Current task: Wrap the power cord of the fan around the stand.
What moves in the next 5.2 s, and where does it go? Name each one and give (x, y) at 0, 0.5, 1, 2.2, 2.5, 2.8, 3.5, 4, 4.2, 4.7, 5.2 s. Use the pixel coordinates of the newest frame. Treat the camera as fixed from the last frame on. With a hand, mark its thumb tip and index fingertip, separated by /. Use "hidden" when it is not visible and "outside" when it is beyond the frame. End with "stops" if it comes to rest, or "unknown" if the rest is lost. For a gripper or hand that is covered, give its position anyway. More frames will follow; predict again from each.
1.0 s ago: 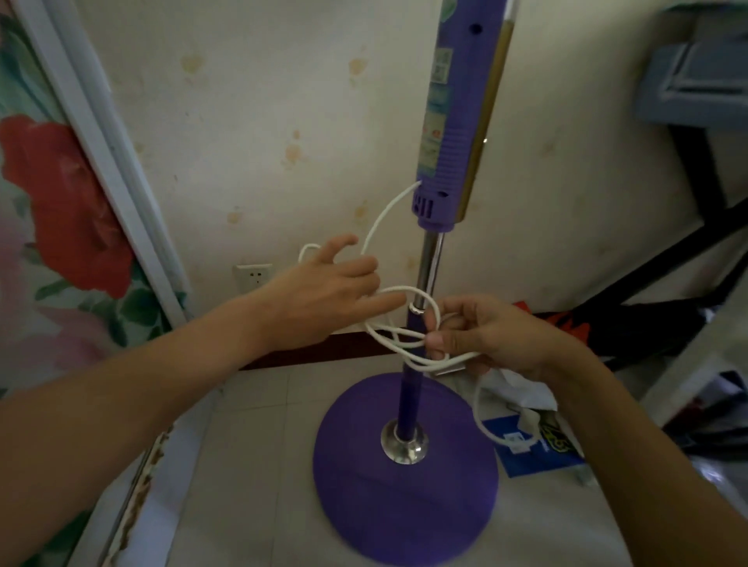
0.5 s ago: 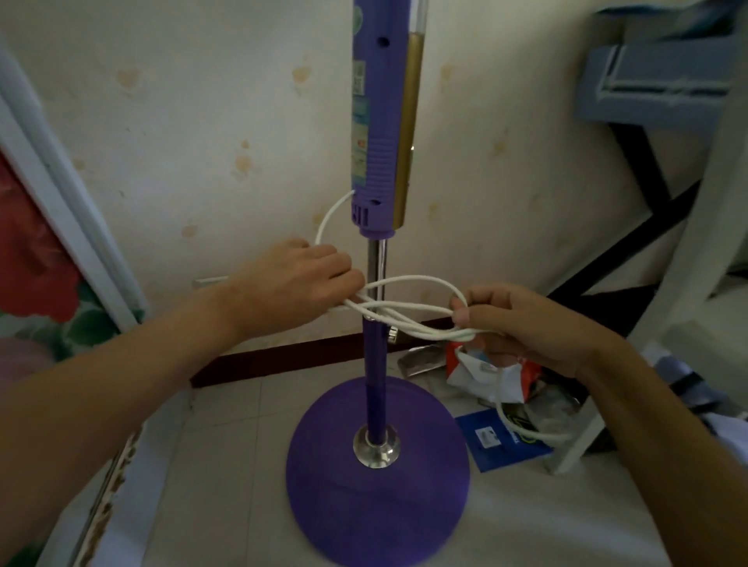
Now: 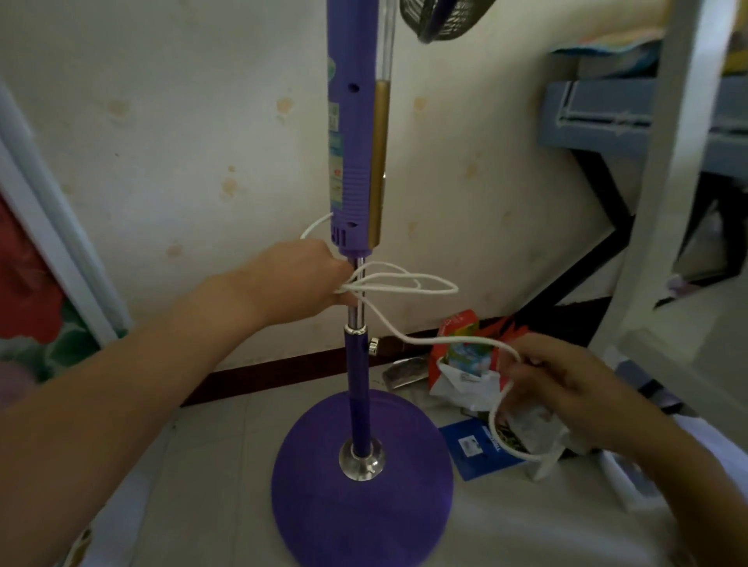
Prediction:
white fan power cord with plug: (372, 288) (365, 304) (379, 292) (374, 287) (362, 322) (365, 325) (372, 314) (356, 325) (364, 314) (352, 329) (346, 338)
left hand: (354, 297)/(335, 280) (321, 309)/(321, 298) (357, 290)/(355, 282) (350, 282)/(352, 267) (332, 293)/(352, 267) (332, 314)/(345, 308) (329, 295)/(339, 286) (314, 301)/(336, 291) (340, 293)/(346, 287) (331, 308)/(348, 300) (324, 315)/(336, 312)
right hand: (507, 369)/(495, 377) (442, 234)/(427, 233) (322, 373)/(345, 389) (350, 331)/(345, 334) (364, 391)/(352, 385) (419, 270)/(408, 265) (334, 396)/(336, 396) (386, 299)/(378, 315) (363, 331)/(349, 349) (349, 334)/(352, 343) (352, 323)/(333, 330)

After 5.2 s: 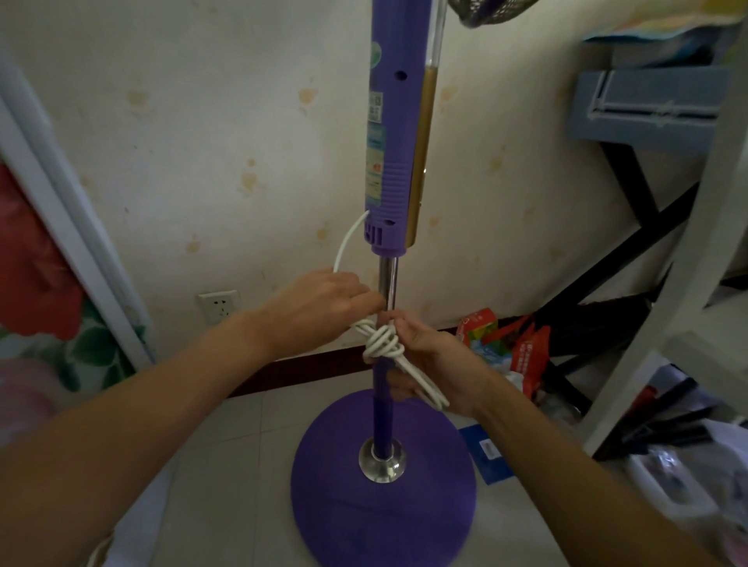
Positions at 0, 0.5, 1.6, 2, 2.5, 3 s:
white fan power cord with plug: (381, 340) (356, 343) (346, 336) (347, 336) (354, 341) (356, 345)
left hand: (358, 316)/(370, 313) (306, 306)/(297, 257) (344, 331)/(344, 319) (338, 331)/(343, 322) (329, 337)/(344, 333) (343, 344)/(355, 341)
right hand: (388, 325)/(366, 331) (374, 331)/(366, 337) (360, 343)/(353, 336) (341, 359)/(352, 329) (329, 371)/(359, 324) (369, 362)/(372, 334)

